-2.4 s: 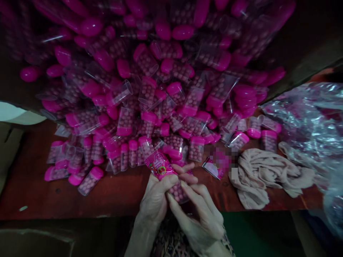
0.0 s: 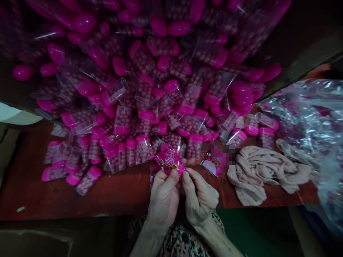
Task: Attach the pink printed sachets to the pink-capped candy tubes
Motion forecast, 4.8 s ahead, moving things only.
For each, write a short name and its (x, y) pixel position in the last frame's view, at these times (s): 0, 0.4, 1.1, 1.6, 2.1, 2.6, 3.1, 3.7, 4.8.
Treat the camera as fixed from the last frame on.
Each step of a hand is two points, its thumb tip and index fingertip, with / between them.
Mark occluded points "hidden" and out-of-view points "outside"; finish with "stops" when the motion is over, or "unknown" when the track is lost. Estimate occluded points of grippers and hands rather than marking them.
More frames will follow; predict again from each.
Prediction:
pink-capped candy tube: (180, 178) (179, 180) (173, 187) (173, 186) (179, 183) (173, 182) (175, 184) (164, 175) (167, 175)
pink printed sachet: (170, 161) (170, 160) (164, 182) (164, 177) (169, 161) (167, 156) (169, 160) (156, 156) (162, 162)
left hand: (178, 167)/(181, 164) (170, 168)/(166, 152) (153, 165)/(152, 172) (149, 165)/(149, 160) (176, 170)/(176, 165) (167, 165)/(169, 159) (172, 170)/(174, 171) (159, 160)/(164, 165) (175, 174)/(178, 175)
right hand: (186, 177)/(182, 169) (182, 178)/(184, 165) (177, 192)/(175, 182) (180, 186)/(178, 176) (189, 177)/(185, 161) (167, 204)/(180, 163) (172, 192)/(182, 169) (166, 186)/(165, 176) (171, 191)/(163, 181)

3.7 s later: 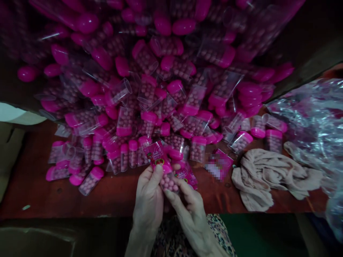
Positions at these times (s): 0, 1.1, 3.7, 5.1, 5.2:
pink printed sachet: (159, 158) (165, 165) hidden hidden hidden
left hand: (162, 163)/(167, 167) (179, 178)/(182, 179) (241, 202)/(262, 194) (180, 172)/(177, 171) (178, 170)/(175, 170)
right hand: (169, 190)/(168, 179) (174, 195)/(166, 185) (267, 196)/(257, 187) (185, 181)/(185, 187) (186, 180)/(184, 186)

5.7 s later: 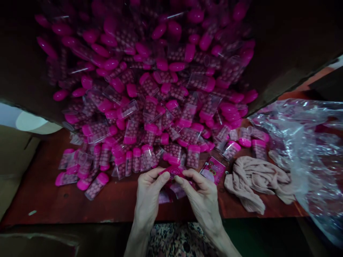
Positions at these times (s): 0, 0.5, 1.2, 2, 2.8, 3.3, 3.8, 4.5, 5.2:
pink-capped candy tube: (173, 154) (173, 154) (171, 154) (170, 183) (176, 182) (181, 183) (180, 180) (179, 181) (175, 178)
pink printed sachet: (174, 176) (170, 177) (153, 171) (155, 163) (166, 161) (170, 163) (170, 162) (171, 162) (165, 159)
left hand: (170, 171)/(171, 171) (173, 180)/(168, 177) (148, 165)/(146, 165) (150, 157)/(148, 156) (170, 165)/(163, 155) (179, 173)/(173, 163) (178, 169)/(178, 168) (177, 171)/(181, 174) (173, 167)/(174, 169)
right hand: (178, 176)/(178, 177) (178, 175)/(178, 182) (179, 159)/(169, 150) (177, 182)/(167, 175) (184, 174)/(178, 160) (187, 176)/(187, 153) (184, 175)/(190, 152) (188, 174)/(187, 158) (182, 180)/(186, 165)

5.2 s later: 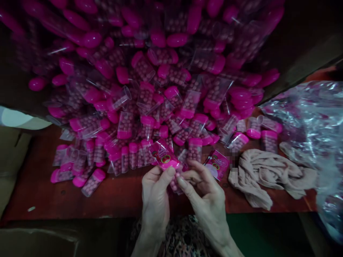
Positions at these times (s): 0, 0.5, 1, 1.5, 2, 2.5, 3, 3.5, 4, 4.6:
pink-capped candy tube: (174, 177) (173, 181) (172, 182) (172, 181) (168, 174) (166, 177) (165, 177) (167, 177) (168, 177) (159, 180)
pink printed sachet: (163, 155) (164, 162) (162, 161) (162, 161) (155, 158) (153, 160) (154, 159) (160, 163) (161, 166) (154, 172)
left hand: (172, 164)/(173, 166) (175, 176)/(178, 171) (175, 170)/(174, 176) (171, 169)/(173, 176) (166, 167)/(168, 170) (162, 167)/(165, 171) (158, 169)/(165, 168) (165, 173)/(170, 172) (167, 172)/(171, 175) (160, 178)/(163, 181)
right hand: (181, 179)/(187, 162) (182, 182)/(190, 158) (180, 181)/(187, 158) (179, 177)/(185, 154) (173, 183)/(172, 171) (174, 179)/(171, 174) (172, 183)/(171, 176) (169, 184)/(172, 177) (170, 183)/(175, 170) (161, 190)/(164, 178)

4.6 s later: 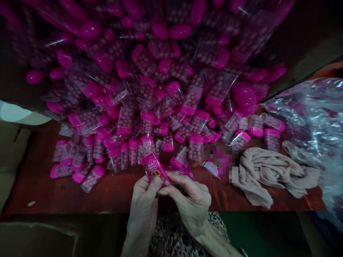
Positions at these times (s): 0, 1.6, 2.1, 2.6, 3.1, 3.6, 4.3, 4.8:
pink printed sachet: hidden (182, 179) (182, 179) (182, 179) (176, 179) (178, 177) (175, 175) (167, 167)

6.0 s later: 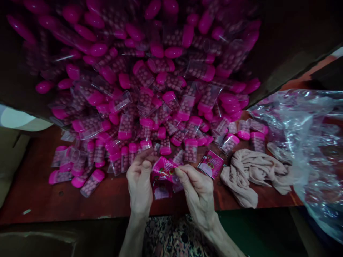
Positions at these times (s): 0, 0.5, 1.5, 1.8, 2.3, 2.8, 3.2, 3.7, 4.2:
pink-capped candy tube: (177, 156) (178, 157) (176, 172) (177, 171) (181, 168) (182, 162) (181, 162) hidden hidden
pink printed sachet: (165, 171) (156, 166) (155, 155) (159, 151) (167, 146) (173, 144) (175, 149) hidden hidden
left hand: (154, 160)/(154, 155) (155, 159)/(151, 159) (153, 151)/(152, 153) (164, 147)/(166, 147) (172, 146)/(177, 150) (180, 148)/(180, 151) (183, 156)/(186, 163) unknown
right hand: (177, 171)/(172, 178) (182, 161)/(171, 151) (178, 174)/(174, 178) (181, 169)/(175, 175) (183, 166)/(180, 176) (180, 168)/(177, 169) (177, 168)/(176, 174) (191, 175)/(191, 175) (243, 172)/(239, 170)

